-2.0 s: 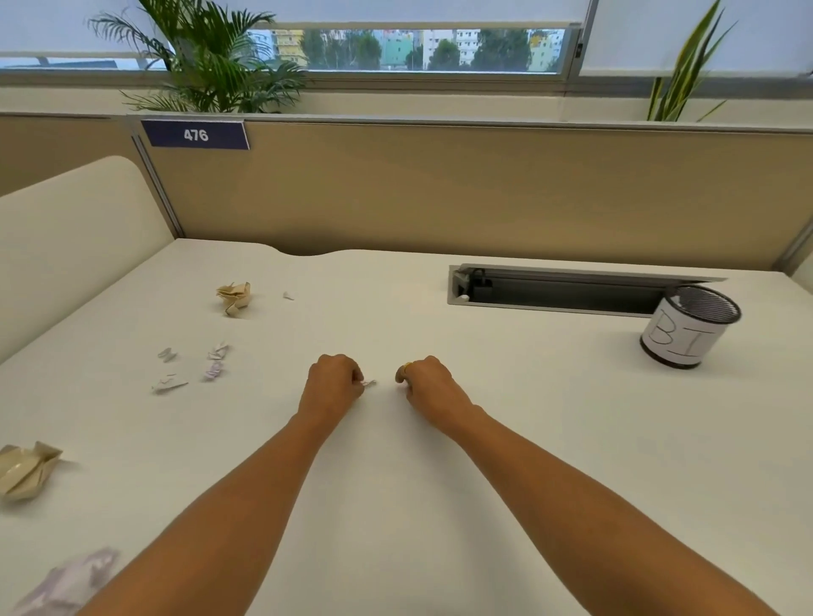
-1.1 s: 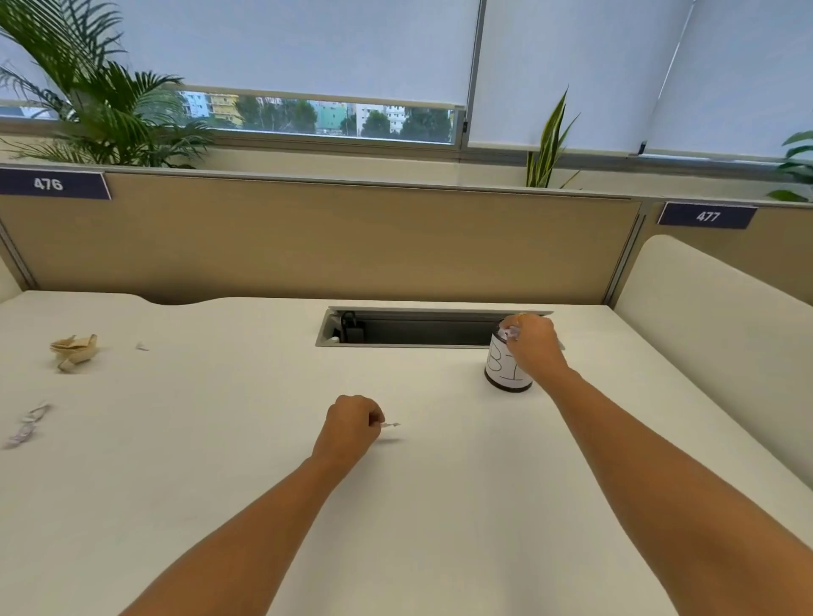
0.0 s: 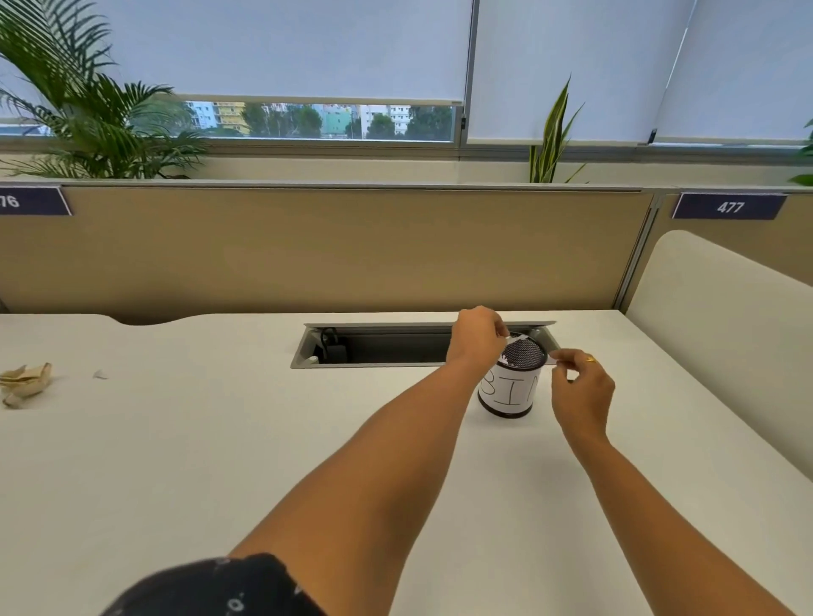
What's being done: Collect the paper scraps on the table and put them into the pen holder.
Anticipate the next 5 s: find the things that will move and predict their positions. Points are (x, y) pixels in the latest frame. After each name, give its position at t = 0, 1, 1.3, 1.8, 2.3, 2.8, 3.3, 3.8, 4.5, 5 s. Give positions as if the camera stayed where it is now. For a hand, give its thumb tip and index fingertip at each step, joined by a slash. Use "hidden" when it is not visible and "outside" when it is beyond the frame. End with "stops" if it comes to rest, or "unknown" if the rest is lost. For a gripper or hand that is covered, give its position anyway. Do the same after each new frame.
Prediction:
left hand: (498, 337)/(503, 336) (336, 469)/(332, 442) (237, 517)/(230, 481) outside/(7, 531) outside outside outside outside outside/(7, 451) outside/(8, 462)
right hand: (567, 364)/(556, 352) (478, 465)/(480, 446) (395, 491)/(412, 460) (187, 531)/(204, 496) outside/(0, 499) outside outside (57, 414)/(53, 415) (85, 386)/(89, 380) (90, 427)/(91, 423)

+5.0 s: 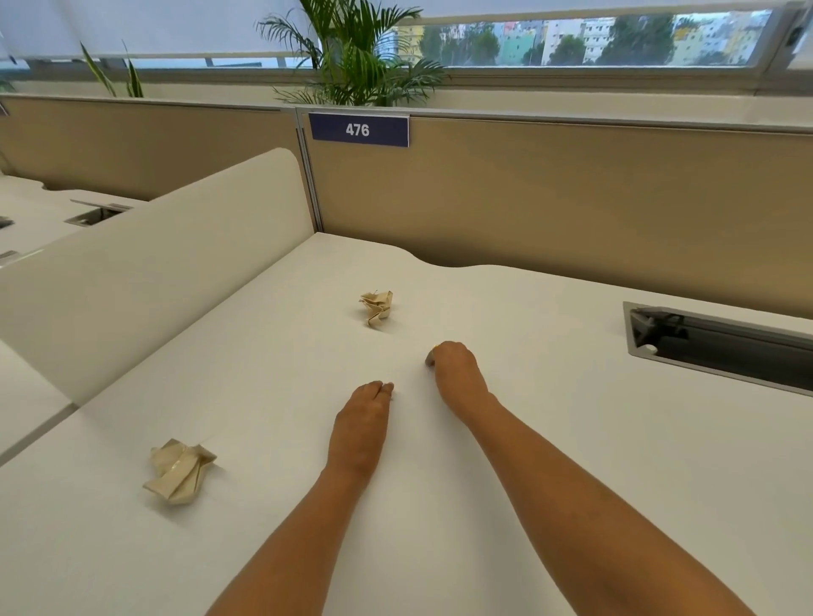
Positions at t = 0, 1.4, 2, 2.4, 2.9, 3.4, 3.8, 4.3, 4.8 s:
left hand: (390, 383)/(393, 382) outside outside outside outside outside outside outside outside
right hand: (447, 368)/(438, 361) outside outside outside outside outside outside outside outside

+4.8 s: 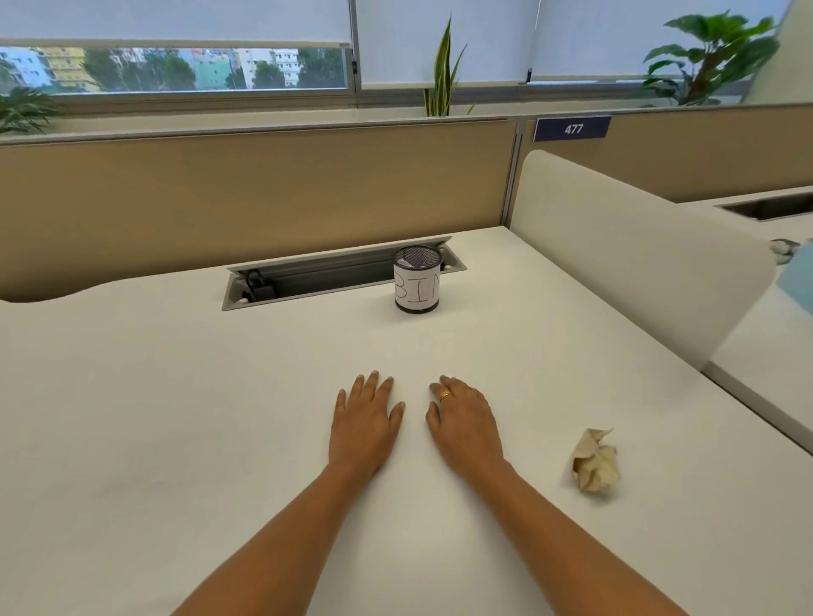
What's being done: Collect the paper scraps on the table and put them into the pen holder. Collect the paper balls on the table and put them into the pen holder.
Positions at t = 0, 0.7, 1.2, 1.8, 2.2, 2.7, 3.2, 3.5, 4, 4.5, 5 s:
crumpled tan paper ball: (594, 462) (606, 432) (485, 409) (426, 357) (411, 326) (414, 242) (405, 260) hidden hidden hidden (419, 265)
left hand: (397, 398)/(387, 371) (396, 414)/(385, 385) (393, 422)/(382, 398) (357, 387)/(344, 366) (354, 361)/(339, 345) (342, 344)/(316, 329) (341, 344)/(315, 329) (341, 344)/(315, 329) (341, 344)/(316, 329) (334, 358)/(314, 340) (276, 422)/(257, 396)
right hand: (433, 399)/(432, 377) (545, 439)/(573, 418) (486, 420)/(486, 391) (411, 354)/(418, 354) (392, 312)/(401, 331) (385, 245)/(417, 224) (384, 268)/(404, 260) (384, 273)/(405, 267) (388, 267)/(406, 268) (391, 255)/(401, 258) (318, 387)/(324, 368)

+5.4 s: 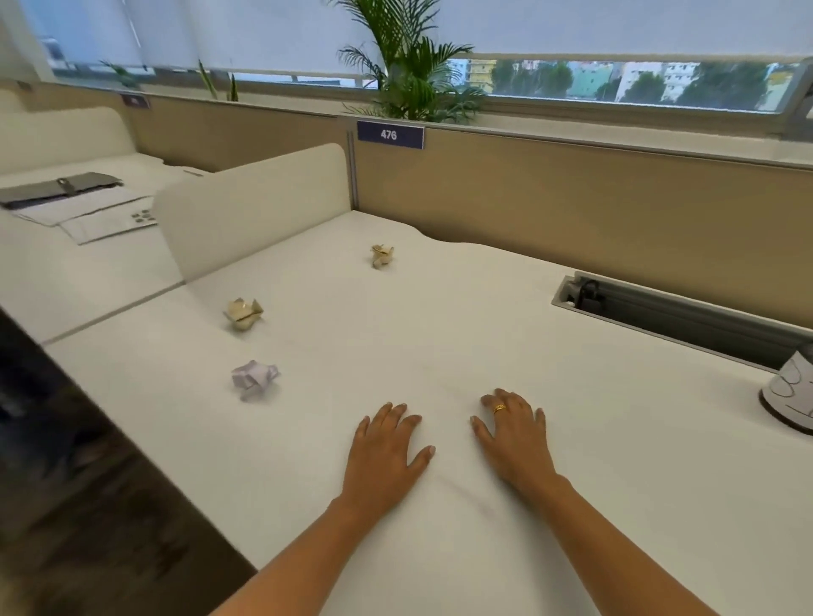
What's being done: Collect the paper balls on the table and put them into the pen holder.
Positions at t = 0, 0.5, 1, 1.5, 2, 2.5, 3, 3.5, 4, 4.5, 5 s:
crumpled white paper ball: (255, 378) (255, 378) (256, 360) (223, 341) (283, 351) (348, 363) (420, 376) (594, 419) (654, 399) stops
crumpled tan paper ball: (243, 314) (243, 314) (243, 314) (262, 304) (248, 316) (299, 333) (482, 366) (766, 408) outside hidden hidden
left hand: (432, 443)/(418, 411) (309, 409)/(305, 366) (256, 356)/(262, 349) (220, 339)/(227, 333) (221, 334)/(226, 322) (241, 347)/(248, 335) (419, 377)/(427, 368) (597, 416)/(606, 411) (658, 396)/(665, 392) (661, 391)/(666, 388) (660, 391)/(668, 387)
right hand: (477, 414)/(484, 395) (384, 394)/(391, 378) (307, 347)/(321, 331) (253, 316)/(274, 285) (262, 318)/(269, 321) (321, 344)/(319, 349) (498, 380)/(481, 362) (788, 439)/(777, 392) outside outside outside

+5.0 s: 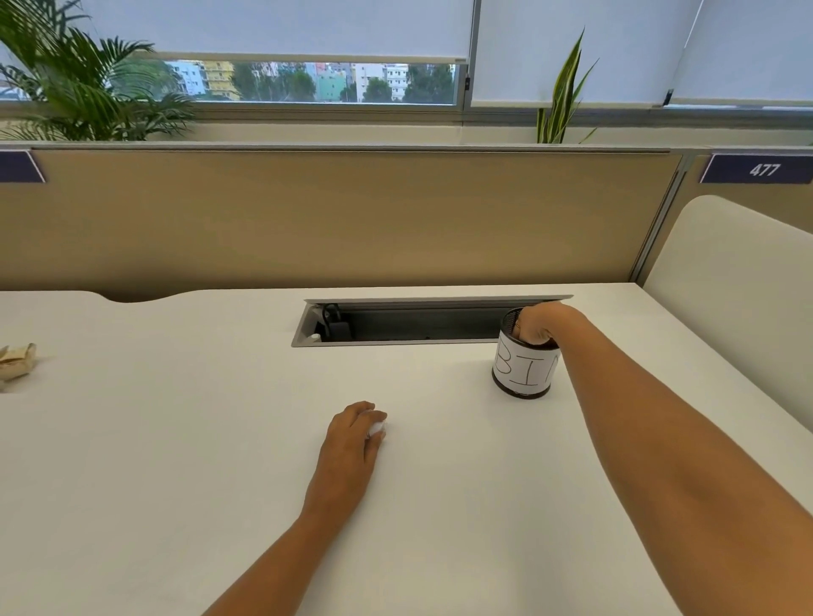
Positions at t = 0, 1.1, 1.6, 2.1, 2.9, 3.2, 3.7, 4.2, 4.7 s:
crumpled white paper ball: (376, 428) (377, 426) (379, 425) (379, 423) (547, 307) (543, 328) (544, 331) stops
left hand: (376, 424)/(384, 412) (376, 426)/(385, 412) (379, 428)/(389, 404) (393, 431)/(376, 380) (407, 441)/(377, 383) (405, 440)/(379, 385) (403, 439)/(382, 389) (400, 437)/(383, 392) (397, 436)/(383, 394)
right hand: (525, 330)/(528, 329) (510, 321)/(529, 327) (530, 298)/(539, 306) (392, 389)/(401, 381) (529, 296)/(554, 288) (528, 320)/(556, 311) (544, 327)/(548, 326) (539, 330)/(544, 322) (557, 322)/(554, 319)

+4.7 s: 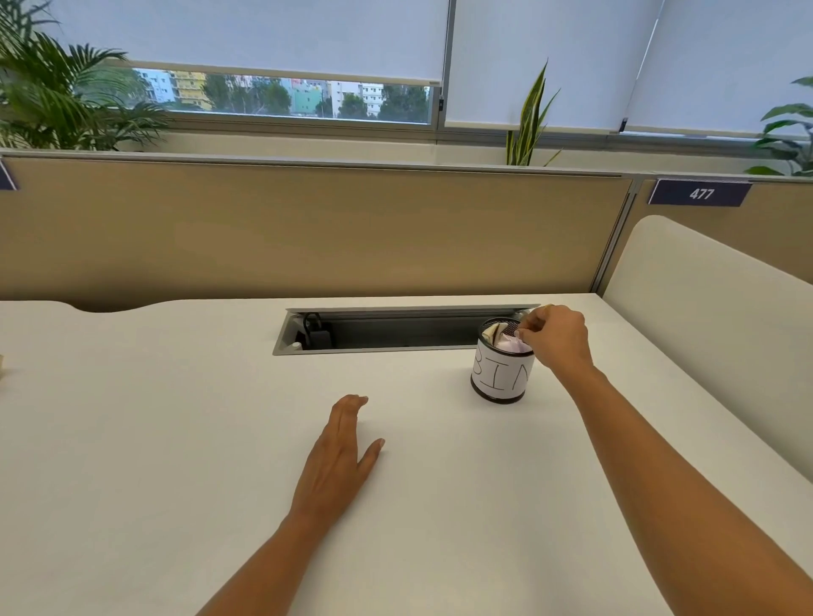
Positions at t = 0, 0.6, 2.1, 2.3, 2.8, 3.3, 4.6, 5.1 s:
small crumpled tan paper ball: outside outside outside outside outside outside (330, 474) (476, 336)
left hand: (378, 438)/(365, 398) (369, 453)/(357, 421) outside outside outside outside (316, 477)/(300, 464) (378, 436)/(359, 406)
right hand: (525, 328)/(523, 326) (479, 419)/(478, 406) outside outside outside outside (321, 493)/(322, 469) (477, 345)/(475, 332)

